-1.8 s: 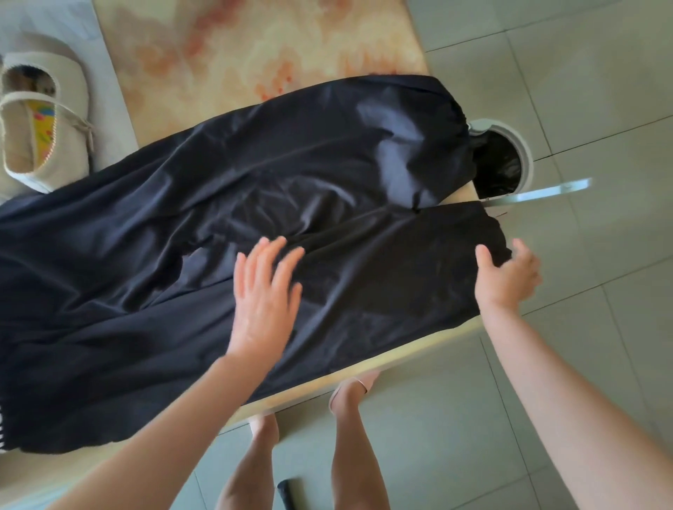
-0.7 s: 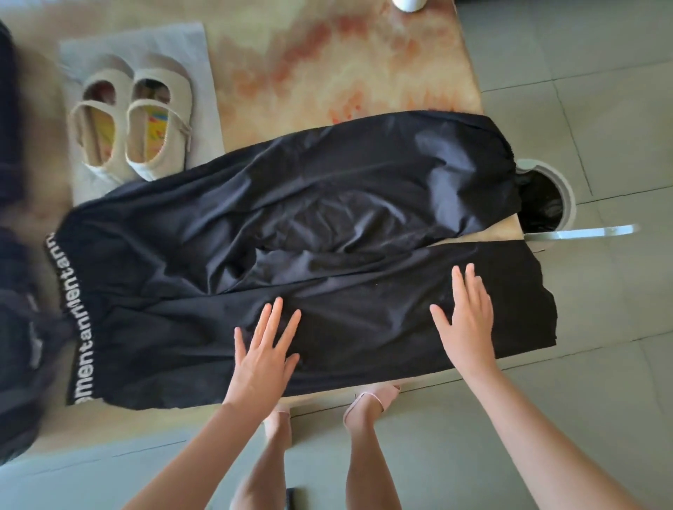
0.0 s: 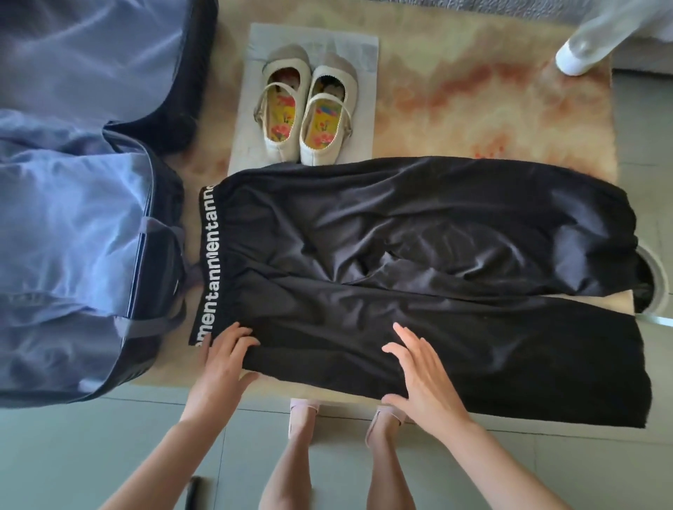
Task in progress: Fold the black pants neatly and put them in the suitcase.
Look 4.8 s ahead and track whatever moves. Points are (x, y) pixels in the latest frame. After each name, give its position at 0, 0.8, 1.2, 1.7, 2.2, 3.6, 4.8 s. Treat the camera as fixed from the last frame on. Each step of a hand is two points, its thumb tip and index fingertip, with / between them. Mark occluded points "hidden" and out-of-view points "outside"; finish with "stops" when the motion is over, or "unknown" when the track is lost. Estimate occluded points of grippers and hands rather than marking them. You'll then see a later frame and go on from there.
black pants: (410, 286) (411, 290) (412, 288) (406, 247) (401, 236) (399, 228) (399, 228)
left hand: (252, 386)/(256, 348) (239, 376)/(239, 345) (215, 364)/(227, 344) (224, 241)/(230, 234) (240, 187)/(222, 176) (267, 295)/(261, 253) (348, 253)/(365, 230)
right hand: (382, 402)/(384, 350) (390, 376)/(390, 367) (408, 383)/(400, 378) (444, 225)/(430, 218) (413, 160)/(412, 165) (388, 301)/(399, 257) (489, 285)/(512, 255)

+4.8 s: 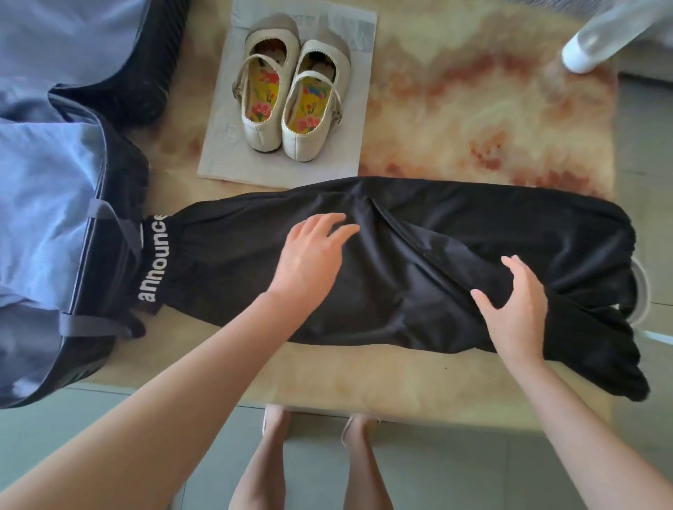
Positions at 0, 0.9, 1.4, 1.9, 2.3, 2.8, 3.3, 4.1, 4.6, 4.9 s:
black pants: (389, 268) (433, 261) (424, 258) (404, 237) (408, 247) (416, 238) (424, 268) (412, 244) (430, 245) (434, 245)
left hand: (327, 251)/(348, 227) (444, 199)/(436, 197) (429, 169)/(416, 171) (473, 211)/(479, 194) (527, 244)/(533, 214) (529, 236)/(529, 200) (508, 170)/(496, 173) (548, 257)/(557, 218) (551, 263)/(559, 219) (548, 273)/(559, 222)
right hand: (476, 291)/(502, 261) (626, 230)/(614, 227) (574, 189)/(570, 193) (595, 240)/(629, 220) (606, 308)/(634, 288) outside/(661, 225) (632, 236)/(598, 255) (624, 261)/(601, 263) (656, 264)/(647, 254) (667, 271)/outside

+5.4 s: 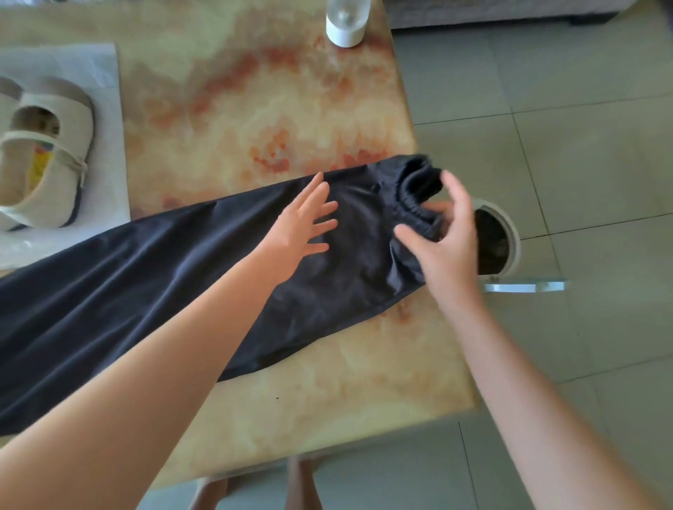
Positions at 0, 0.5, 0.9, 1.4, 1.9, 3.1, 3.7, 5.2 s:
black pants: (200, 273) (147, 301) (148, 301) (133, 297) (142, 298) (144, 305) (63, 324) (74, 335)
left hand: (328, 186)/(323, 173) (297, 226)/(263, 213) (254, 236)/(259, 228) (247, 224)/(229, 218) (225, 234)/(186, 207) (256, 291)/(243, 235) (155, 257)/(165, 241) (37, 353)/outside
right hand: (398, 228)/(441, 176) (262, 317)/(289, 262) (272, 247)/(291, 240) (241, 266)/(238, 247) (300, 289)/(340, 242) (345, 273)/(355, 267) (215, 285)/(213, 278) (171, 317)/(225, 287)

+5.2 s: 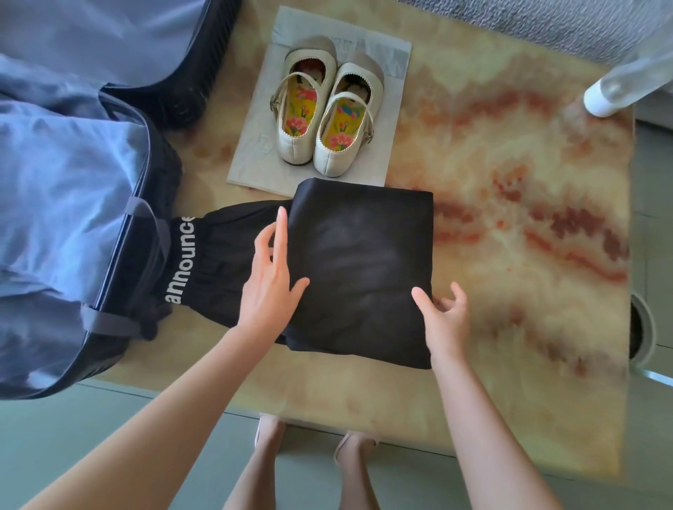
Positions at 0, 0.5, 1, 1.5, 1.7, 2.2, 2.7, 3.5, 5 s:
black pants: (331, 271) (361, 283) (404, 291) (327, 258) (294, 271) (291, 275) (310, 279) (342, 301) (323, 335)
left hand: (310, 276)/(277, 207) (339, 300)/(305, 232) (375, 306)/(346, 242) (209, 232)/(247, 234) (188, 233)/(201, 224) (238, 259)/(186, 215) (310, 209)/(293, 144) (311, 211)/(279, 170) (272, 305)/(295, 277)
right hand: (414, 289)/(451, 281) (454, 295)/(461, 288) (510, 300)/(518, 291) (295, 305)/(292, 293) (250, 315)/(245, 281) (338, 298)/(370, 267) (374, 296)/(412, 283) (413, 303)/(453, 277) (392, 337)/(384, 297)

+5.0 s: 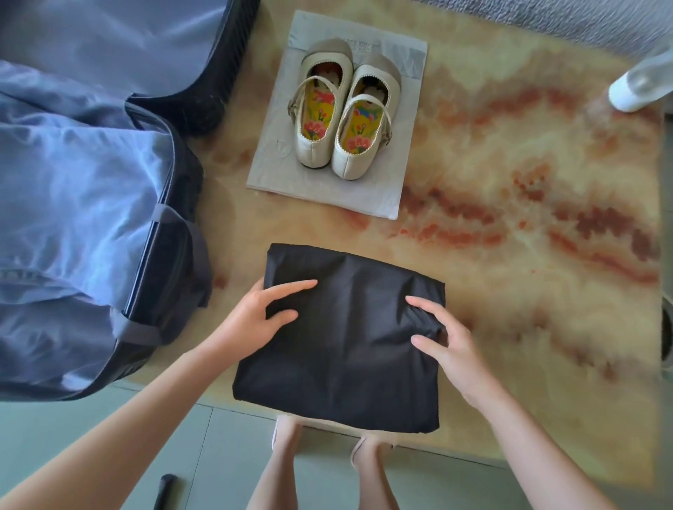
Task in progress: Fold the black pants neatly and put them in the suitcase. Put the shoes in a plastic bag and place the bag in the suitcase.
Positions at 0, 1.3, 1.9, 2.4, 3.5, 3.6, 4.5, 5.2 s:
black pants: (345, 339) (85, 197) (89, 200) (81, 202) (64, 206) stops
cream strap shoe: (321, 105) (321, 105) (321, 105) (321, 105) (320, 104) (322, 105) (318, 171) (296, 298)
cream strap shoe: (365, 119) (365, 119) (365, 119) (365, 119) (367, 118) (367, 119) (376, 178) (358, 310)
left hand: (294, 309)/(317, 280) (23, 225)/outside outside (64, 230)/(23, 171) (305, 113)/(283, 108) (305, 120)/(279, 116) (303, 222)/(300, 188) (283, 361)/(275, 325)
right hand: (413, 341)/(405, 300) (91, 239)/(109, 154) (78, 308)/(78, 228) (102, 240)/(104, 192) (362, 141)/(380, 151) (355, 144)/(368, 156) (377, 234)/(382, 206) (354, 378)/(365, 345)

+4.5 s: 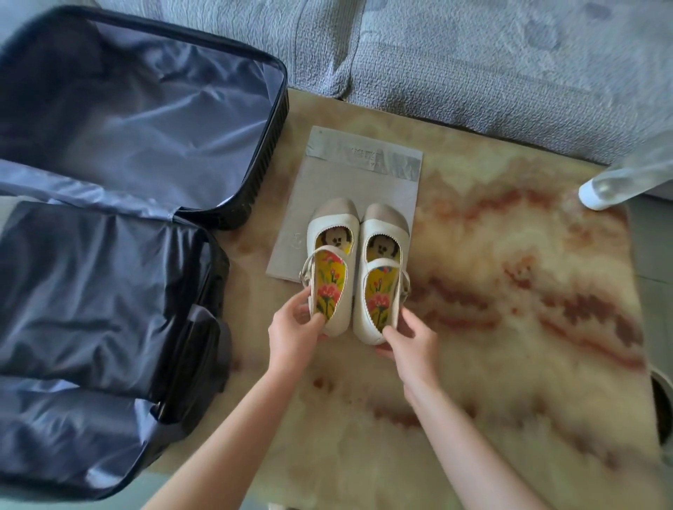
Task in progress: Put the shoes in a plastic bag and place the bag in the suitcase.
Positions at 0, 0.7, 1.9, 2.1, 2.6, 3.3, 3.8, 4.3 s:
cream strap shoe: (331, 268) (308, 386) (309, 393) stops
cream strap shoe: (382, 274) (365, 399) (364, 398) (365, 399) (371, 396) (392, 393) (393, 387) (385, 383)
translucent white plastic bag: (352, 205) (352, 205) (347, 215) (346, 214) (351, 222) (354, 226) (352, 228) (354, 234)
left hand: (318, 318)/(316, 285) (296, 453)/(289, 413) (314, 295)/(319, 292) (322, 277)/(325, 277) (329, 272)/(334, 271) (349, 294)/(350, 286) (341, 306)/(343, 283) (338, 315)/(354, 281)
right hand: (384, 329)/(388, 301) (364, 471)/(374, 434) (379, 434)/(382, 422) (382, 435)/(382, 421) (400, 433)/(393, 421) (420, 435)/(413, 421) (423, 428)/(412, 415) (414, 413)/(403, 402)

